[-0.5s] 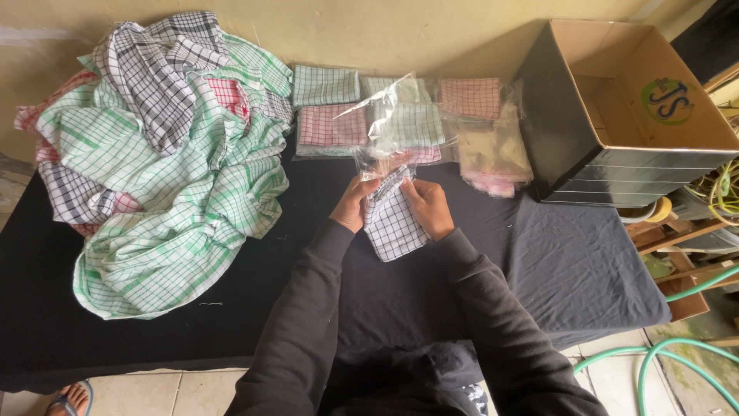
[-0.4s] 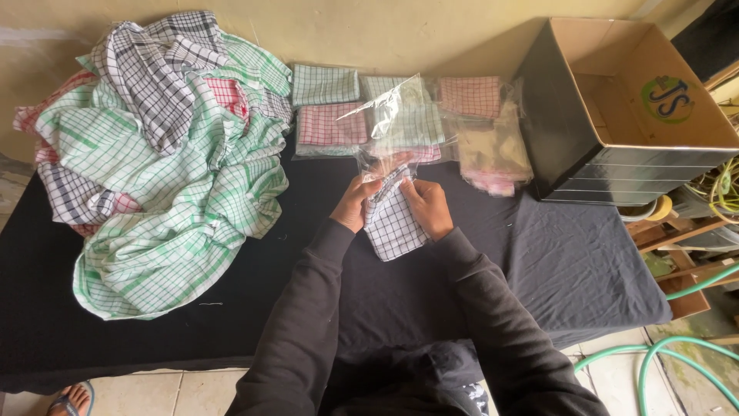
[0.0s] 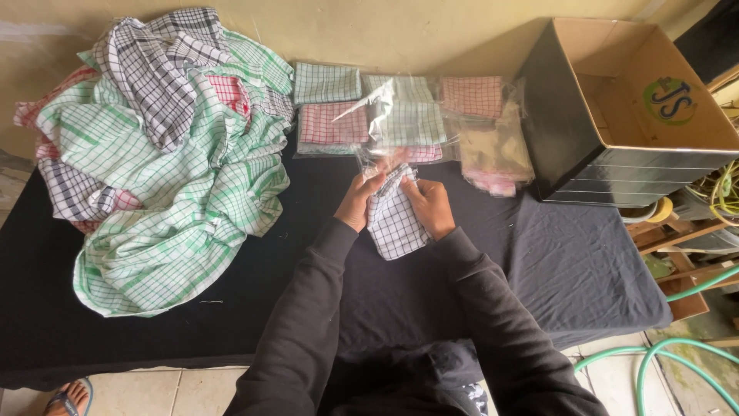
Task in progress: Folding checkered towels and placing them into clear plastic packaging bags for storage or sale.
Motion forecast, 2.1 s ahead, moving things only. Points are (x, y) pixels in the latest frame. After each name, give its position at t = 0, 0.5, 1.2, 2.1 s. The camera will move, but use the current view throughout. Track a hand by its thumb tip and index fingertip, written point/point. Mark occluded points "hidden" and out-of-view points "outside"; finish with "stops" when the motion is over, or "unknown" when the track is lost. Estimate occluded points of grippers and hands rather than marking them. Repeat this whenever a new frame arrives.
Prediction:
folded black-and-white checkered towel: (396, 217) (394, 218) (399, 201) (395, 180)
left hand: (395, 171)/(402, 155) (395, 172)/(398, 147) (404, 166)/(395, 159) (396, 193)/(394, 155)
right hand: (406, 175)/(406, 197) (402, 176)/(401, 199) (416, 171)/(407, 184) (412, 177)/(406, 177)

